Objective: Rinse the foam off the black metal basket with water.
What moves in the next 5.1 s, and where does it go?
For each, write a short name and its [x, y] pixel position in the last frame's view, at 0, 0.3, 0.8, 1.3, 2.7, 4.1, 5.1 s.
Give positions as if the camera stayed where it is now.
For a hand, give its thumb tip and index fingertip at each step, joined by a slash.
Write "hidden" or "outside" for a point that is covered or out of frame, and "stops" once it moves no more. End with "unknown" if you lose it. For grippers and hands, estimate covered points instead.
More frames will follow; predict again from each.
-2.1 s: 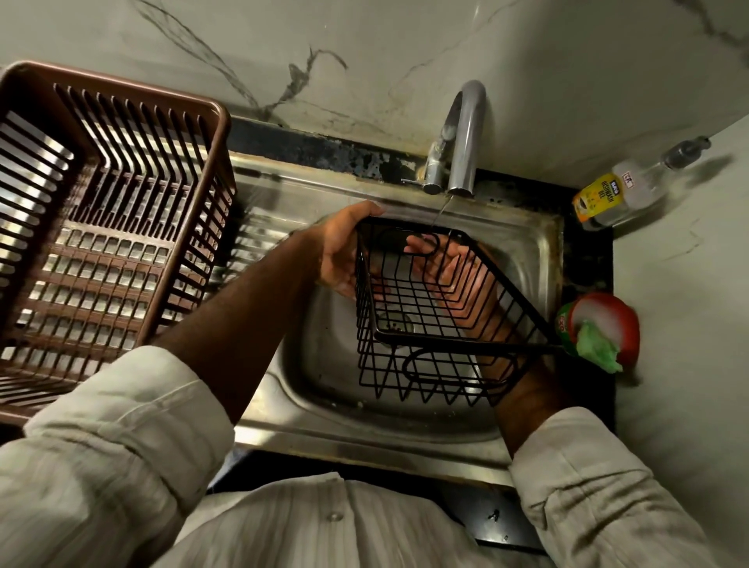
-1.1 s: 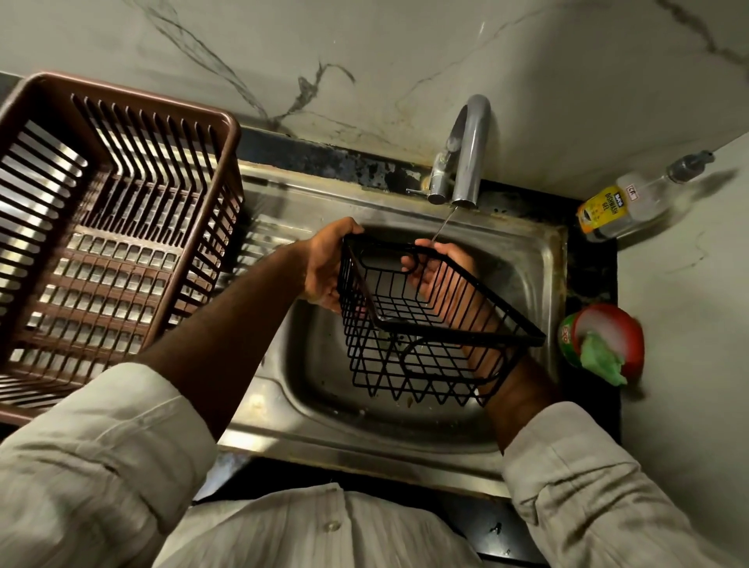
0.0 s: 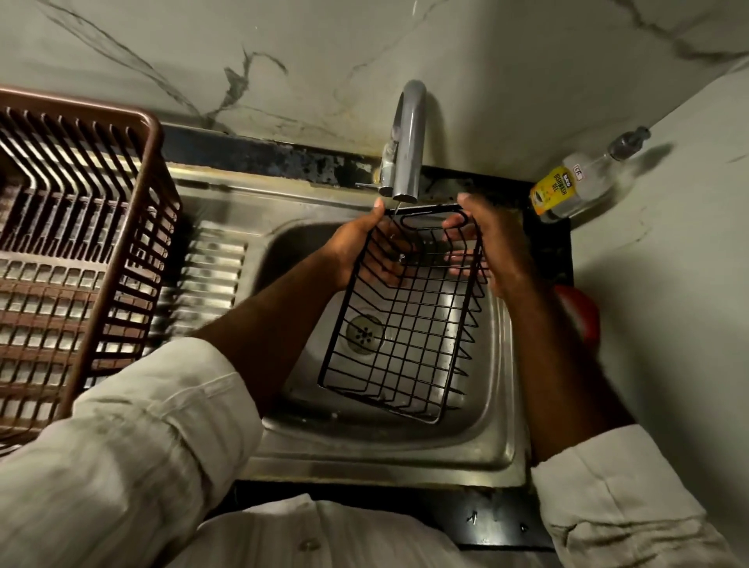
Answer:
black metal wire basket: [404, 314] [416, 289] [418, 282] [396, 300] [352, 284] [403, 268] [419, 296]
left hand: [382, 206]/[408, 239] [408, 230]/[416, 241] [415, 208]/[412, 226] [387, 201]/[402, 240] [306, 200]/[317, 221] [415, 316]/[368, 254] [381, 239]/[384, 229]
right hand: [460, 192]/[444, 226] [492, 177]/[474, 211] [503, 173]/[482, 204] [478, 186]/[452, 206] [381, 243]/[374, 231] [432, 250]/[416, 244] [501, 276]/[493, 293]

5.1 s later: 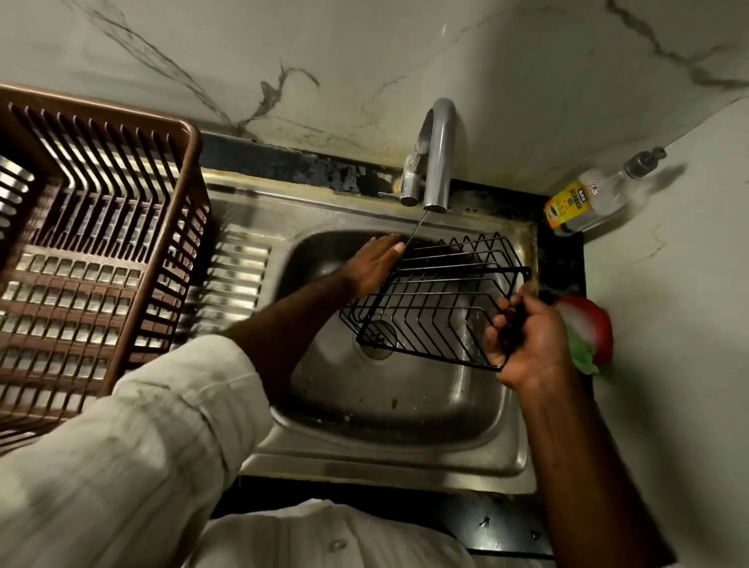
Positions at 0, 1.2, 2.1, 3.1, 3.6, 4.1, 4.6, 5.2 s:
black metal wire basket: [438, 302] [435, 314] [409, 322] [403, 304] [396, 294] [388, 286] [393, 288] [405, 290]
left hand: [402, 246]/[403, 236] [389, 237]/[398, 242] [423, 241]/[417, 244] [392, 230]/[382, 249] [355, 223]/[358, 244] [359, 232]/[364, 250] [353, 239]/[364, 262] [386, 240]/[375, 237]
right hand: [520, 285]/[513, 301] [510, 313]/[484, 363] [446, 283]/[438, 322] [398, 221]/[400, 229] [377, 241]/[390, 207] [395, 228]/[407, 214] [391, 248]/[418, 223] [412, 226]/[432, 207]

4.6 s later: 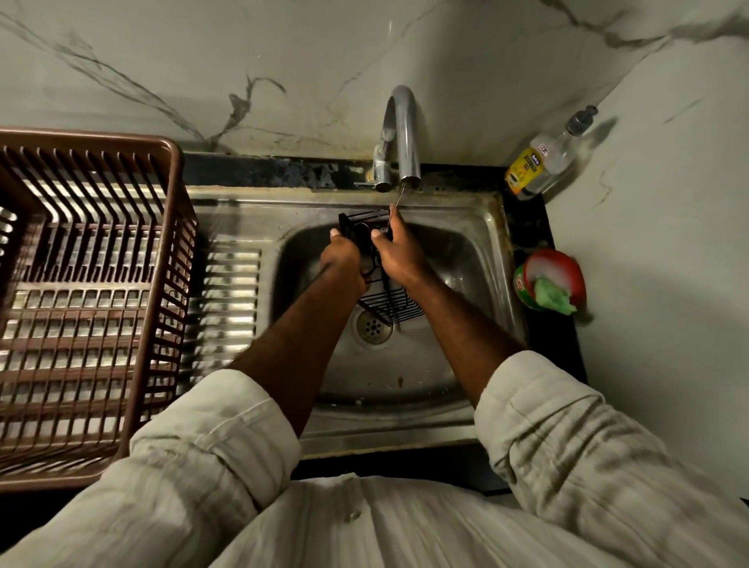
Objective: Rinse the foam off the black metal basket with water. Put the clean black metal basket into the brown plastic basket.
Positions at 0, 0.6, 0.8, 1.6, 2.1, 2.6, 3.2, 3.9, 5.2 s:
black metal wire basket: [382, 267] [393, 267] [389, 266] [380, 271] [386, 264] [383, 276] [374, 301] [398, 349] [362, 365]
left hand: [338, 227]/[351, 249] [368, 224]/[357, 224] [369, 222]/[355, 215] [359, 234]/[345, 223] [353, 239]/[341, 223] [355, 246]/[348, 231] [339, 280]/[333, 268] [369, 314]/[362, 304] [328, 336]/[320, 328]
right hand: [374, 230]/[394, 205] [390, 207]/[405, 189] [388, 204]/[402, 187] [363, 178]/[359, 166] [406, 160]/[392, 153] [423, 246]/[421, 238] [410, 303]/[377, 329] [422, 335]/[421, 340] [404, 344]/[404, 336]

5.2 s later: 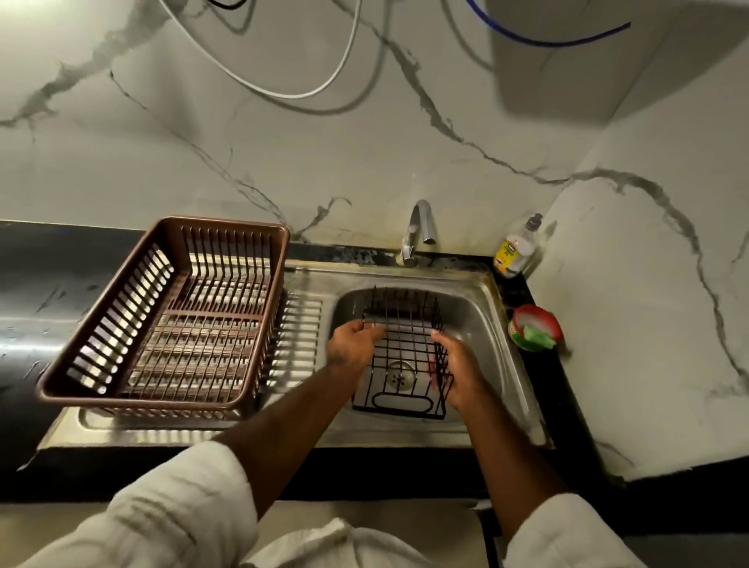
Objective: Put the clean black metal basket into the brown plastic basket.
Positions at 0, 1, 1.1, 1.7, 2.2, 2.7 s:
black metal wire basket: [403, 351] [287, 285] [259, 280] [180, 309] [184, 318] [188, 322]
left hand: [382, 327]/[375, 327] [260, 265]/[255, 271] [233, 257]/[228, 265] [161, 288]/[154, 296] [168, 309]/[162, 315] [167, 315]/[167, 319]
right hand: [431, 333]/[430, 336] [311, 275]/[317, 278] [279, 267]/[287, 273] [189, 292]/[209, 297] [197, 318]/[205, 315] [203, 325]/[221, 316]

